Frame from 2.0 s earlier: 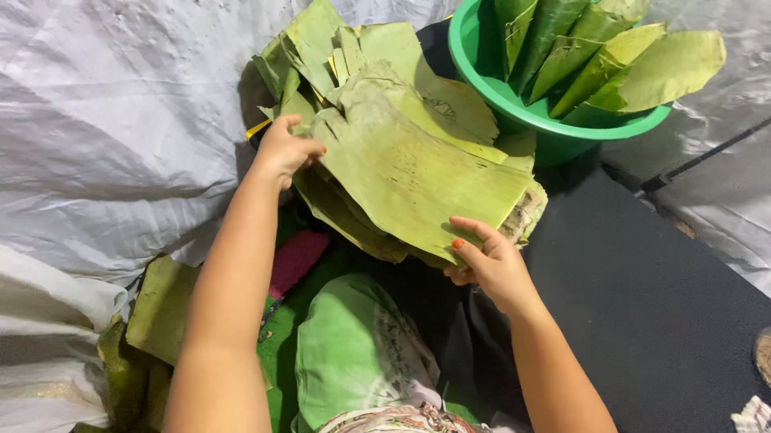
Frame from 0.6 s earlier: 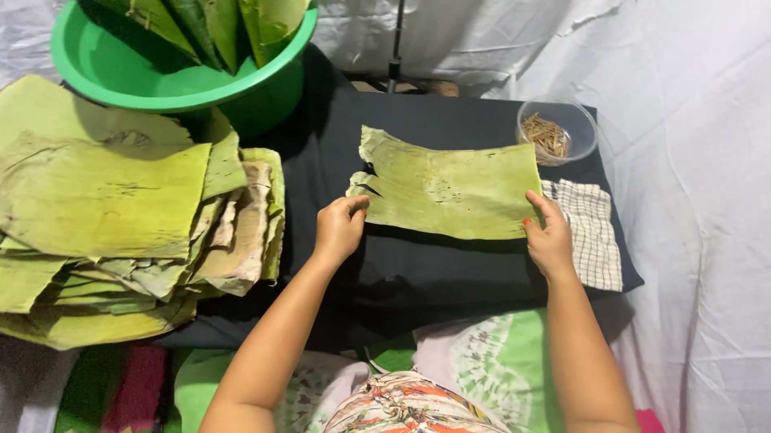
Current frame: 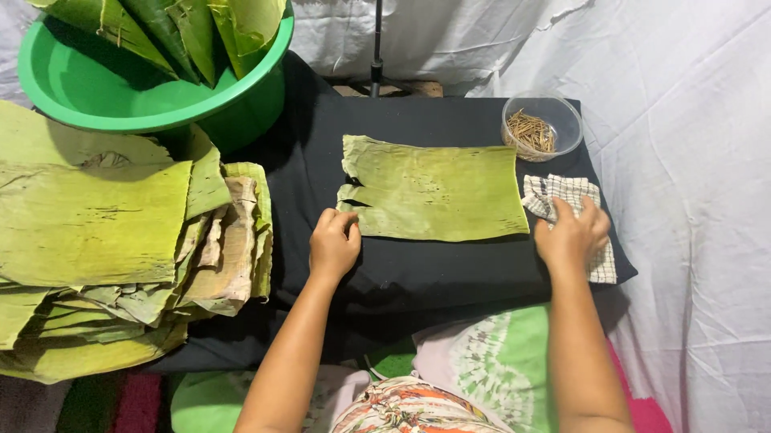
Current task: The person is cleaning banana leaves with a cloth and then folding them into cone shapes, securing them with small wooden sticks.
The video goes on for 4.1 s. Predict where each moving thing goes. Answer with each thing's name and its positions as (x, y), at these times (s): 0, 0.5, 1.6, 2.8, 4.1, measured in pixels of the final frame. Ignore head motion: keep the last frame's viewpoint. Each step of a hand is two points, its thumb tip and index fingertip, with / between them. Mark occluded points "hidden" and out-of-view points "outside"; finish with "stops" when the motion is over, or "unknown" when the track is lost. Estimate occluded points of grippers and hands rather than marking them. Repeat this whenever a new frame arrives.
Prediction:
white checkered cloth: (573, 216) (555, 177) (435, 186) (478, 198) (453, 197)
left hand: (355, 222)/(356, 216) (354, 226)/(359, 223) (394, 227)/(378, 197) stops
right hand: (543, 223)/(555, 202) (563, 198)/(567, 177) (420, 196)/(421, 166) (464, 207)/(466, 177) (447, 210)/(445, 182)

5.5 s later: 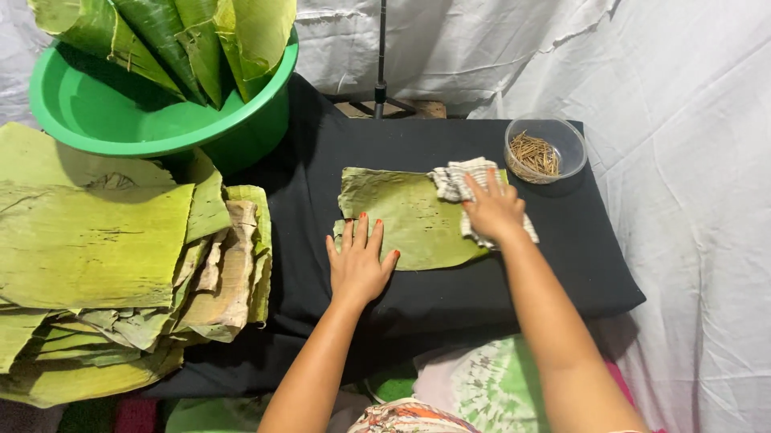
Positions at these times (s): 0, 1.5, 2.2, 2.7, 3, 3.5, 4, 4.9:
rectangular banana leaf with a torn end: (422, 219) (421, 220) (426, 221) (464, 221) (446, 219) (434, 217) stops
white checkered cloth: (479, 197) (442, 224) (333, 211) (429, 217) (403, 201) (308, 200) (426, 190) (436, 212)
left hand: (395, 251)/(376, 221) (491, 270)/(476, 230) (363, 237)/(352, 216) (466, 249)/(456, 221) (448, 229)/(440, 202) (332, 209)/(325, 185) (449, 212)/(449, 191) (448, 246)/(458, 225)
right hand: (462, 204)/(465, 173) (509, 230)/(510, 217) (513, 226)/(509, 216) stops

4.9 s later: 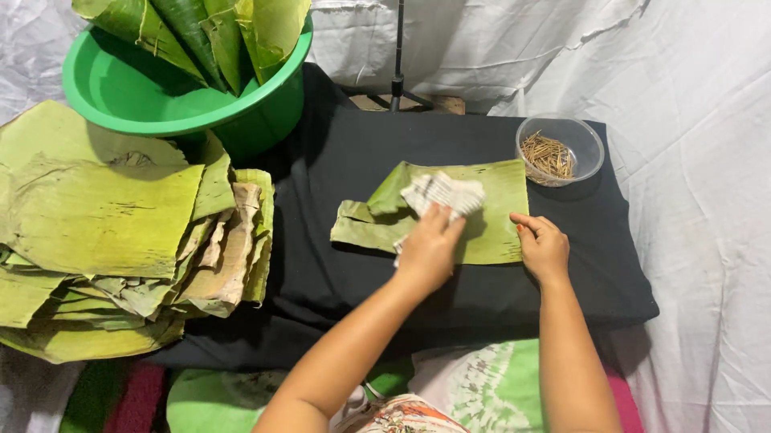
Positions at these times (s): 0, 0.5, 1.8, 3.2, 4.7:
white checkered cloth: (437, 204) (351, 196) (303, 182) (292, 191) (292, 191)
left hand: (449, 239)/(459, 218) (376, 223)/(373, 205) (312, 199)/(319, 186) (319, 204)/(326, 190) (340, 171)/(338, 169)
right hand: (520, 225)/(514, 215) (520, 225)/(514, 216) (524, 227)/(519, 216) (561, 217)/(560, 209) (520, 221)/(515, 202)

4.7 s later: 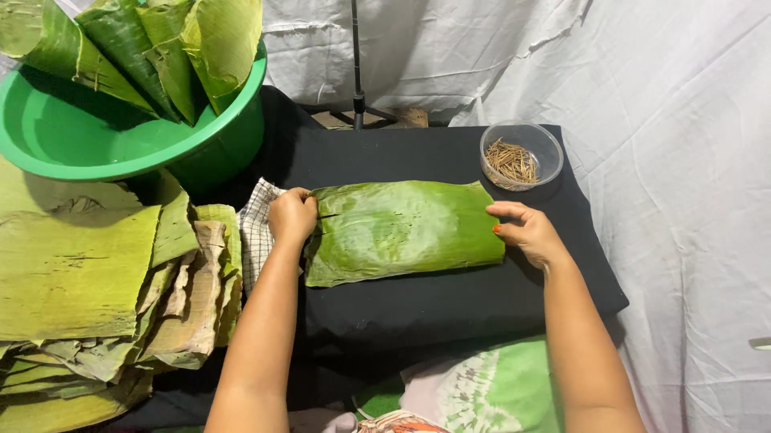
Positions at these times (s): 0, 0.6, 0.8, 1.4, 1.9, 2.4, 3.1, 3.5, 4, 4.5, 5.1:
white checkered cloth: (258, 226) (258, 226) (258, 226) (274, 228) (278, 223) (384, 247) (332, 229) (350, 212) (373, 215) (309, 204) (369, 246)
left hand: (312, 197)/(309, 195) (320, 204)/(314, 200) (320, 204)/(314, 199) (285, 237)/(252, 206) (276, 227)/(258, 212) (389, 252)/(366, 210) (366, 242)/(351, 219) (358, 224)/(354, 210) (405, 230)/(393, 200) (300, 194)/(301, 179) (402, 258)/(383, 227)
right hand: (496, 231)/(490, 212) (492, 236)/(488, 217) (474, 233)/(479, 207) (491, 222)/(493, 203) (498, 227)/(496, 212) (492, 232)/(487, 221) stops

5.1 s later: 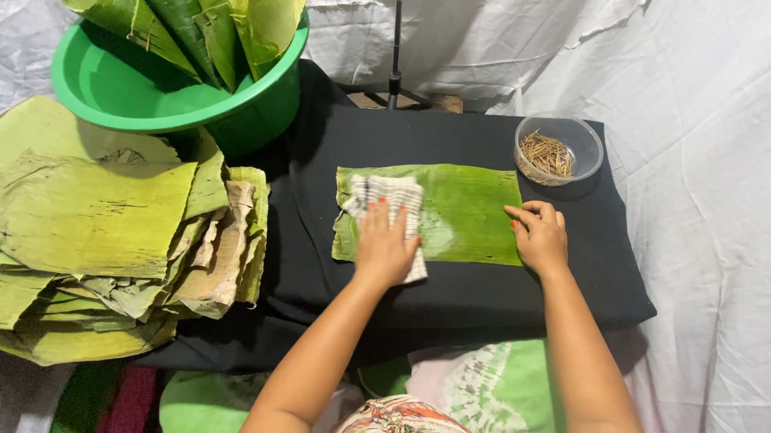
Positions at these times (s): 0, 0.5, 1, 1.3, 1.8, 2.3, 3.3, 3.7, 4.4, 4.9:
white checkered cloth: (389, 219) (348, 199) (396, 217) (349, 212) (421, 193) (345, 187) (356, 211) (442, 219) (458, 214) (506, 195)
left hand: (421, 238)/(404, 206) (342, 206)/(341, 190) (422, 236)/(415, 205) (358, 228)/(358, 209) (440, 207)/(435, 186) (351, 192)/(350, 179) (362, 214)/(356, 196) (460, 243)/(456, 210) (367, 233)/(358, 207) (369, 237)/(354, 203)
right hand: (513, 223)/(507, 209) (512, 223)/(506, 209) (511, 223)/(505, 209) (512, 223)/(505, 209) (514, 224)/(507, 209) (513, 223)/(505, 208) (513, 222)/(506, 208) (511, 222)/(505, 207) (438, 231)/(443, 203) (515, 205)/(510, 187)

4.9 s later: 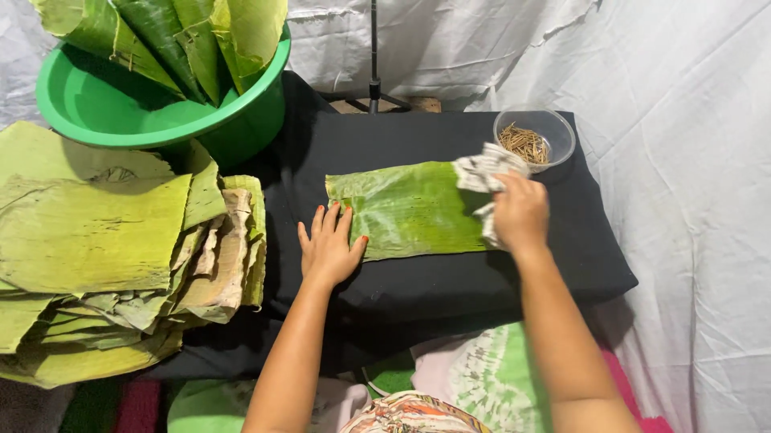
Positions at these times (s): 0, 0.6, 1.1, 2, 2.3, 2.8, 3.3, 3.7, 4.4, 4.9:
white checkered cloth: (492, 186) (470, 198) (400, 199) (406, 218) (446, 214) (533, 216) (574, 226) (583, 237) stops
left hand: (364, 238)/(346, 206) (362, 238)/(344, 207) (362, 238)/(343, 208) (361, 237)/(341, 207) (361, 237)/(342, 207) (360, 239)/(343, 209) (352, 268)/(356, 240) (345, 257)/(350, 243) (343, 266)/(350, 234) (325, 242)/(331, 228)
right hand: (500, 196)/(494, 179) (460, 220)/(456, 196) (400, 205)/(394, 187) (399, 235)/(390, 212) (442, 230)/(434, 206) (538, 225)/(529, 205) (555, 241)/(543, 215) (523, 245)/(513, 233) (531, 229)/(525, 221) (542, 231)/(538, 224)

